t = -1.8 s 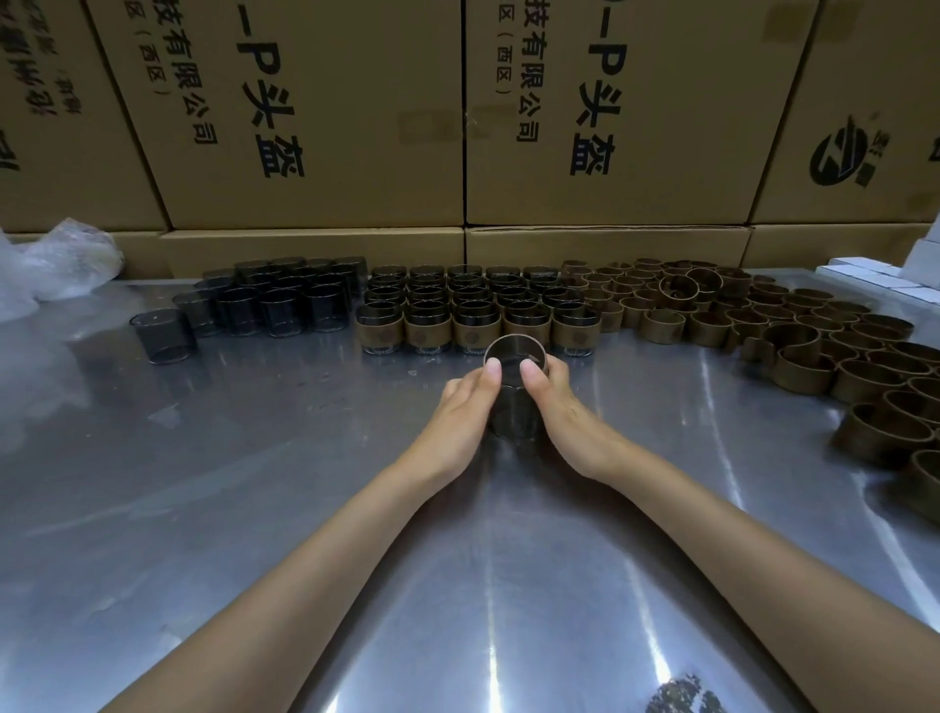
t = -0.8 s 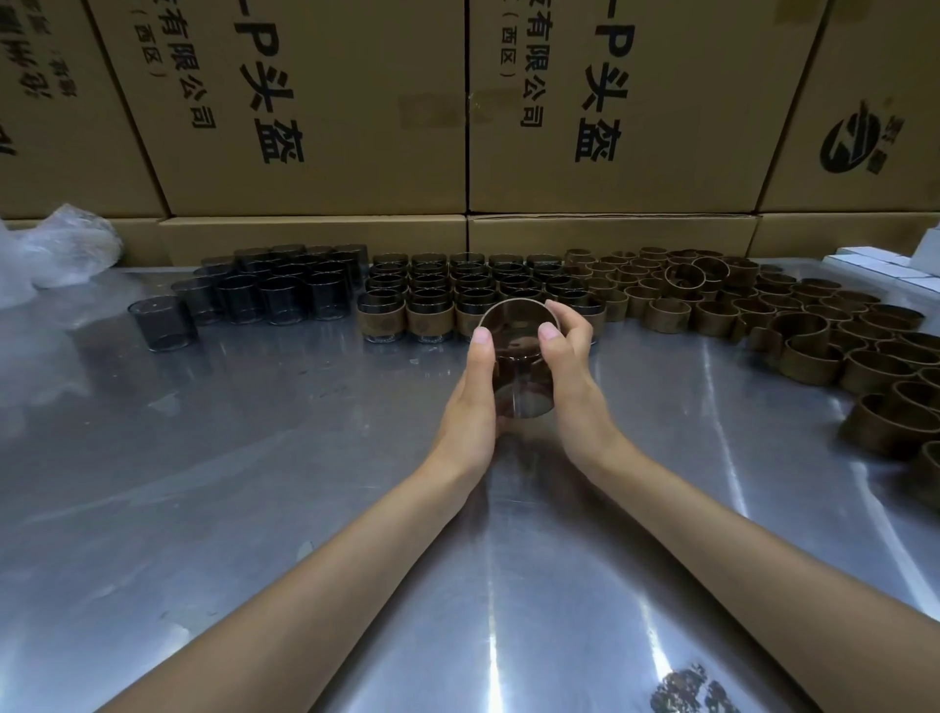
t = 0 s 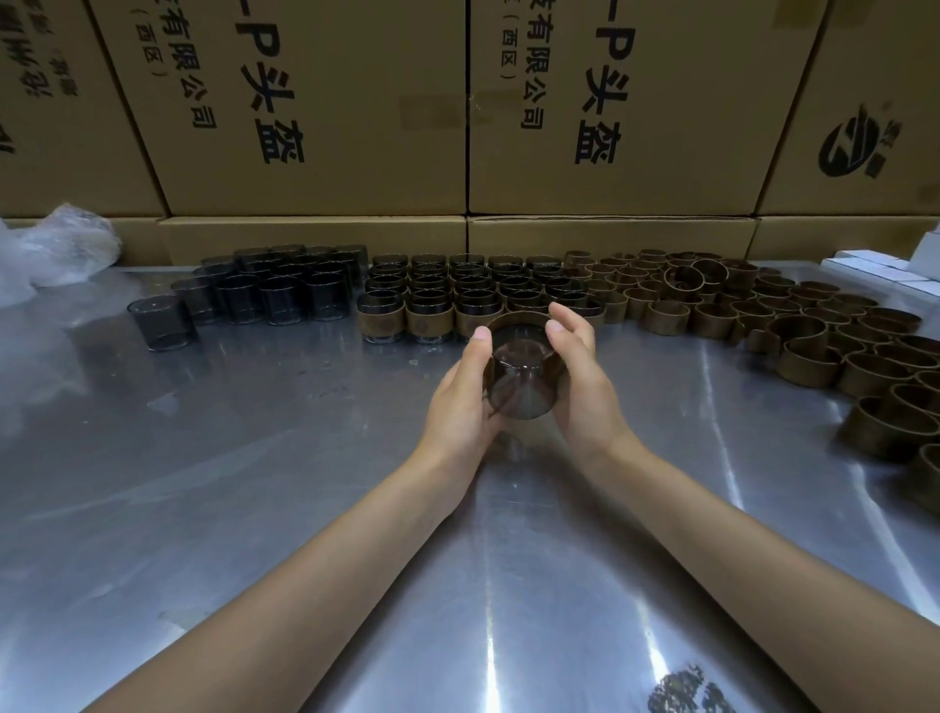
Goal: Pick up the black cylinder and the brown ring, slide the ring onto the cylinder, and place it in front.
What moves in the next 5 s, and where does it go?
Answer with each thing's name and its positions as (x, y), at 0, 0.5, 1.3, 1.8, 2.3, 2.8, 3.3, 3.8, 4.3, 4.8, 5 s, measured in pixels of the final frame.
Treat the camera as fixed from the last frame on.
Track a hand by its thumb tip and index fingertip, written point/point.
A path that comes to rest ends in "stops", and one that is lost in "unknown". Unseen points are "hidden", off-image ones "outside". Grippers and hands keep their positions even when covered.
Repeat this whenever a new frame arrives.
black translucent cylinder: (521, 376) (516, 368) (535, 384) (526, 422) (521, 413) (499, 395) (381, 358) (376, 341) stops
brown ring: (521, 350) (519, 353) (529, 382) (525, 403) (521, 400) (499, 399) (381, 364) (376, 344) stops
left hand: (491, 333)/(523, 343) (498, 339)/(520, 347) (492, 322)/(536, 360) (487, 331)/(521, 401) (498, 333)/(503, 391) (521, 414)/(486, 350) (396, 367)/(351, 322) (383, 346)/(346, 317) (385, 346)/(337, 315) (259, 352)/(237, 336) (224, 345)/(195, 329)
right hand: (543, 325)/(539, 304) (542, 350)/(509, 355) (577, 304)/(492, 360) (533, 308)/(540, 382) (558, 308)/(548, 388) (549, 330)/(527, 369) (550, 351)/(543, 365) (542, 355)/(539, 370) (540, 356)/(537, 372) (527, 376)/(525, 384) (524, 380)/(521, 386)

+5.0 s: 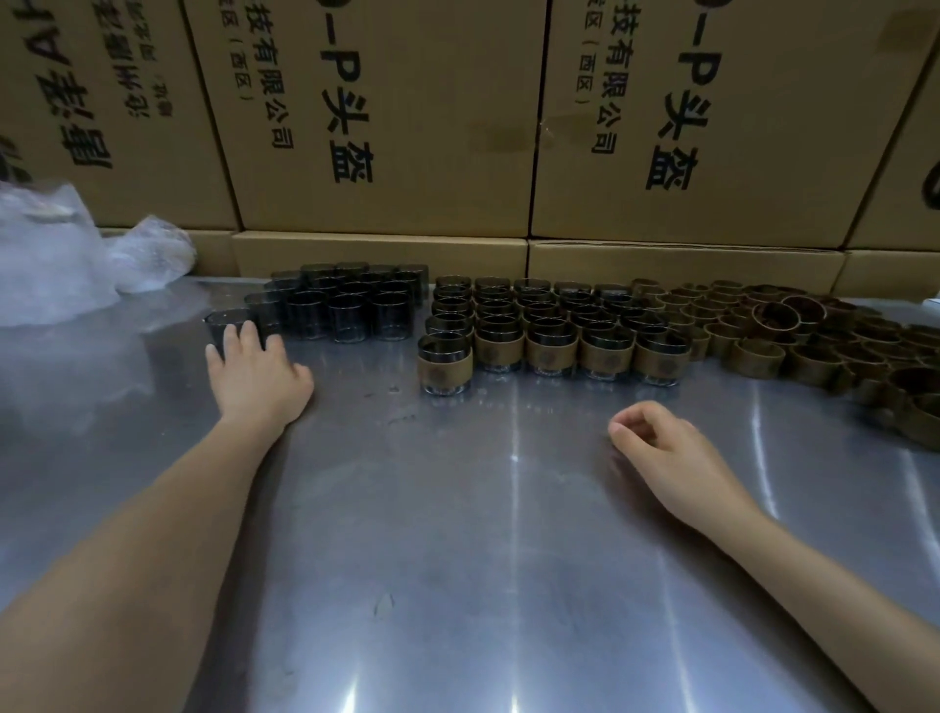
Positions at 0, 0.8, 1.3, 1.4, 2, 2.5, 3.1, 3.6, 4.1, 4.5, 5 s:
black translucent cylinder: (229, 328) (283, 353) (507, 427) (550, 429) (591, 401) (610, 418) (601, 437) stops
brown ring: (755, 359) (755, 359) (755, 359) (755, 359) (755, 359) (755, 359) (755, 359) (755, 359) (740, 357) (735, 380) (648, 395)
left hand: (295, 362)/(268, 344) (320, 382)/(307, 396) (539, 482)/(533, 473) (583, 491)/(577, 479) (612, 454)/(639, 434) (578, 436)/(565, 404) (562, 456)/(563, 399) (559, 451)/(568, 408) (564, 451)/(573, 412) (566, 451)/(569, 409) (570, 399)/(574, 379)
right hand: (610, 422)/(608, 429) (604, 419)/(602, 427) (611, 421)/(601, 419) (613, 411)/(590, 412) (612, 400)/(592, 384) (600, 426)/(609, 380) (671, 405)/(693, 384) (708, 369)/(753, 334) (736, 362)/(755, 360) (714, 374)/(742, 391) (625, 436)/(656, 367)

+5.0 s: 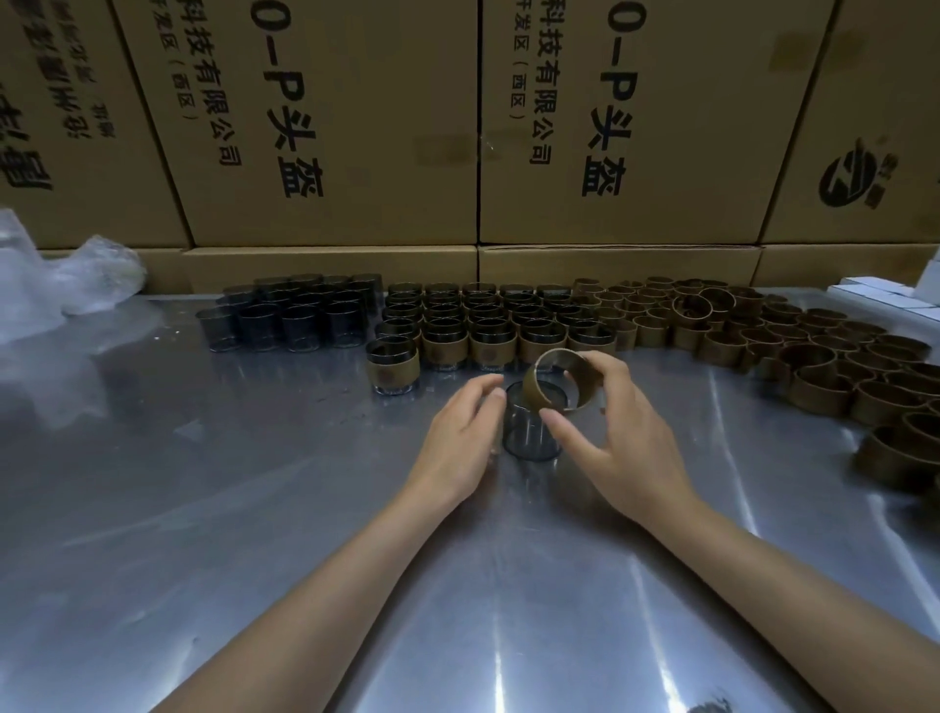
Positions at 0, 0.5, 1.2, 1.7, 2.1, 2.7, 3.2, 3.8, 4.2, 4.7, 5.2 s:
black translucent cylinder: (530, 423) (537, 425) (544, 435) (555, 421) (555, 418) (536, 408) (559, 412) (560, 397) (546, 445) (531, 434) (509, 405)
brown ring: (561, 379) (544, 399) (545, 386) (558, 369) (556, 368) (539, 381) (563, 395) (563, 405) (547, 425) (532, 439) (508, 415)
left hand: (498, 388)/(505, 371) (537, 397)/(534, 377) (530, 382)/(538, 387) (540, 370)/(556, 387) (526, 360)/(547, 369) (501, 358)/(514, 356) (546, 382)/(567, 409) (532, 393)/(567, 398) (507, 354)/(550, 422) (547, 427)/(518, 436) (409, 367)/(379, 343)
right hand: (541, 416)/(568, 355) (531, 427)/(546, 371) (554, 382)/(526, 372) (563, 379)/(549, 362) (572, 372)/(564, 346) (553, 370)/(514, 379) (586, 374)/(530, 401) (601, 372)/(535, 374) (583, 360)/(535, 415) (534, 431)/(540, 431) (501, 421)/(523, 362)

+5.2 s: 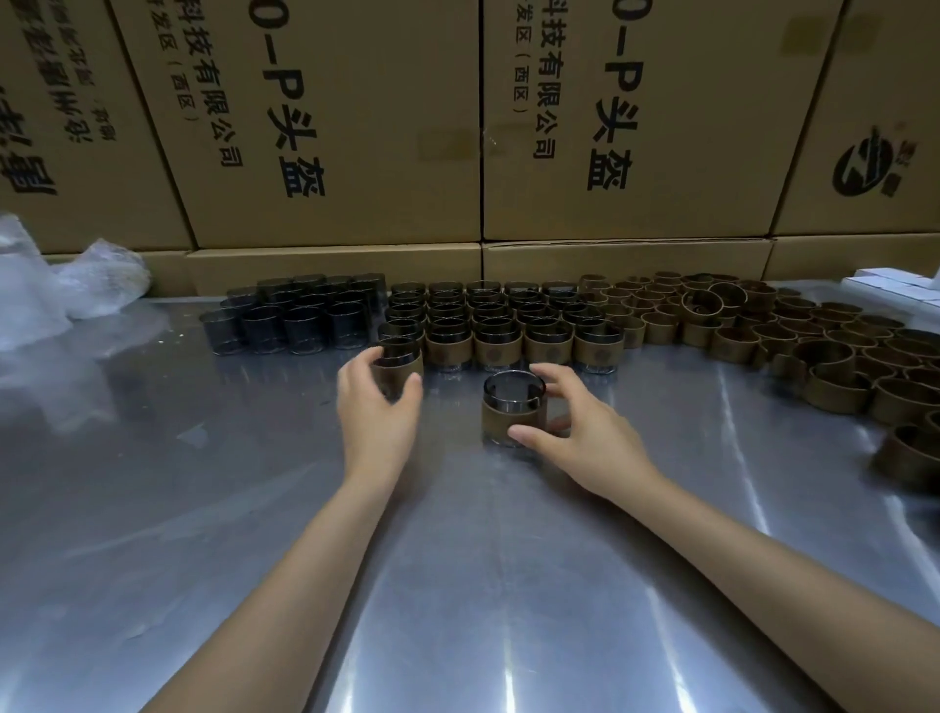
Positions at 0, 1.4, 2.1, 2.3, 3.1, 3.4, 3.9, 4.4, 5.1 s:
black translucent cylinder: (514, 407) (449, 365) stops
brown ring: (514, 418) (449, 372) stops
black translucent cylinder: (348, 325) (348, 325) (348, 325) (348, 325) (331, 371) (337, 385) (372, 407) (519, 446) (513, 441)
left hand: (412, 370)/(382, 345) (341, 338)/(352, 349) (336, 347)/(336, 301) (335, 341)/(337, 312) (361, 385)/(346, 385) (377, 401)/(335, 349) (414, 420)/(372, 376) (569, 494)/(526, 391) (532, 478)/(495, 401)
right hand: (507, 424)/(528, 363) (453, 401)/(487, 387) (452, 413)/(470, 395) (451, 411)/(470, 393) (465, 418)/(480, 405) (468, 423)/(482, 409) (468, 430)/(473, 430) (505, 430)/(500, 413) (521, 438)/(527, 384)

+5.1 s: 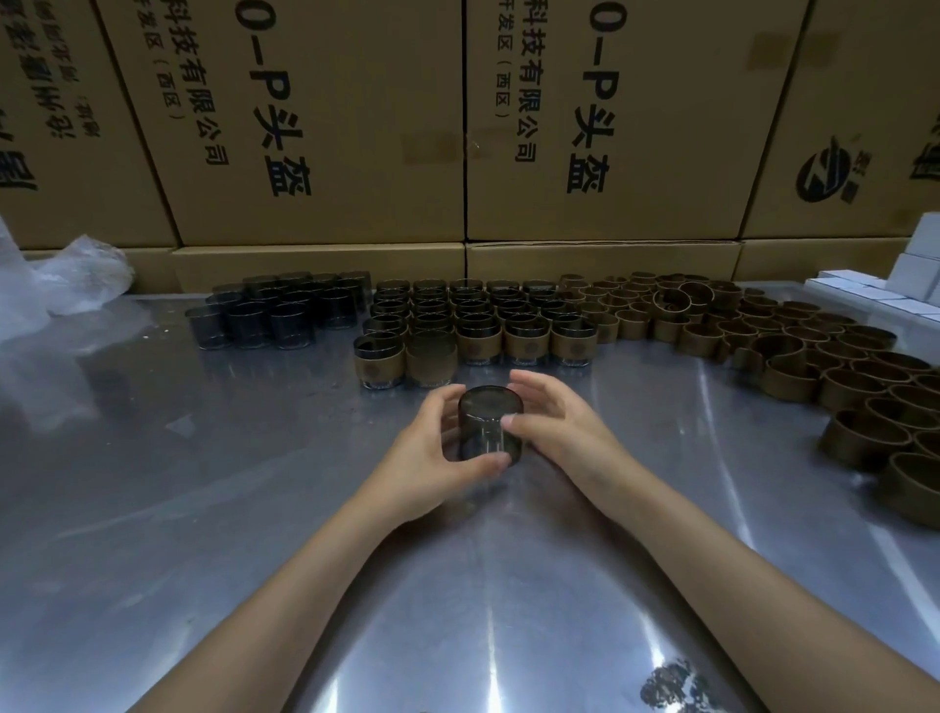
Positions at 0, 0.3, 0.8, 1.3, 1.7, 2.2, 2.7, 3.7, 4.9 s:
black translucent cylinder: (489, 425) (499, 429) (509, 430) (510, 430) (508, 432) (508, 432) (509, 432) (526, 421) (524, 421)
brown ring: (777, 354) (777, 354) (779, 352) (723, 316) (558, 354) (518, 386) (517, 402) (526, 368) (523, 391)
left hand: (506, 460)/(474, 390) (500, 451)/(483, 405) (509, 457)/(496, 413) (507, 453)/(496, 413) (483, 386)/(494, 372) (494, 383)/(514, 379) (501, 401)/(498, 361) (513, 378)/(517, 375) (488, 371)/(525, 374)
right hand: (496, 423)/(503, 374) (621, 388)/(621, 371) (702, 376)/(733, 363) (672, 369)/(688, 323) (527, 437)/(520, 379) (532, 408)/(534, 367) (537, 392)/(508, 375) (542, 363)/(512, 369) (549, 360)/(532, 363)

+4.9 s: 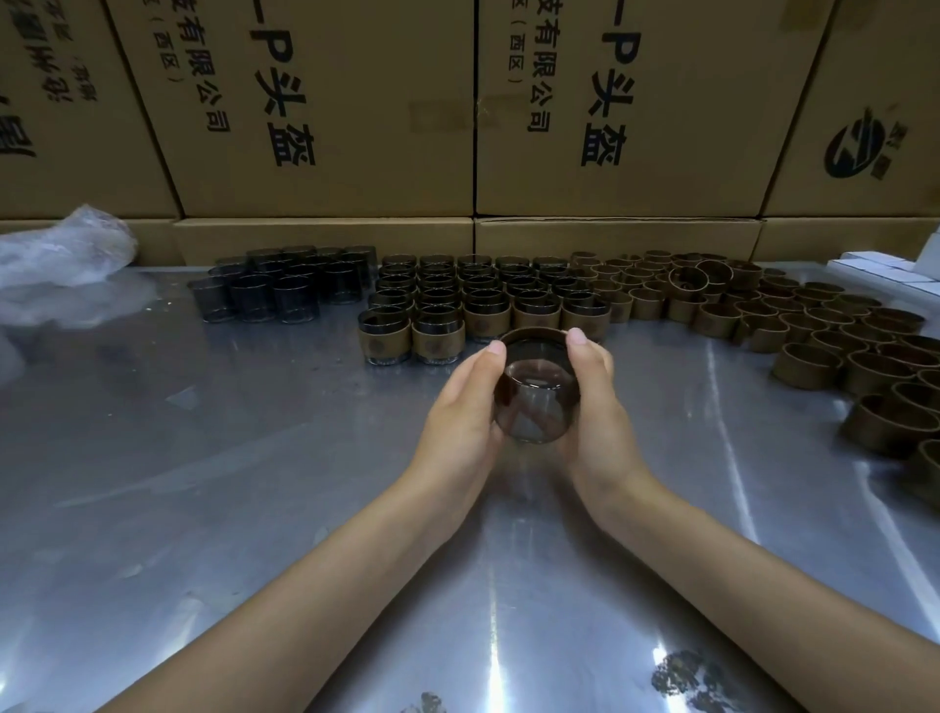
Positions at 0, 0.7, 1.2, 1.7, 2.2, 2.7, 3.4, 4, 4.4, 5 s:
black translucent cylinder: (535, 398) (526, 383) (538, 374) (526, 415) (544, 414) (520, 376) (492, 338) stops
brown ring: (535, 366) (526, 372) (538, 376) (526, 404) (542, 415) (518, 384) (492, 345) stops
left hand: (498, 346)/(537, 349) (502, 355)/(527, 390) (491, 369)/(547, 383) (473, 329)/(506, 400) (512, 386)/(518, 383) (377, 356)/(369, 332) (377, 349)/(347, 312) (334, 348)/(331, 310) (315, 322)/(308, 307) (330, 324)/(319, 340)
right hand: (563, 334)/(544, 339) (567, 367)/(518, 367) (584, 347)/(536, 354) (558, 331)/(543, 391) (531, 374)/(537, 396) (508, 395)/(519, 373) (483, 342)/(520, 327) (510, 321)/(515, 362) (494, 333)/(506, 375) (493, 332)/(507, 376)

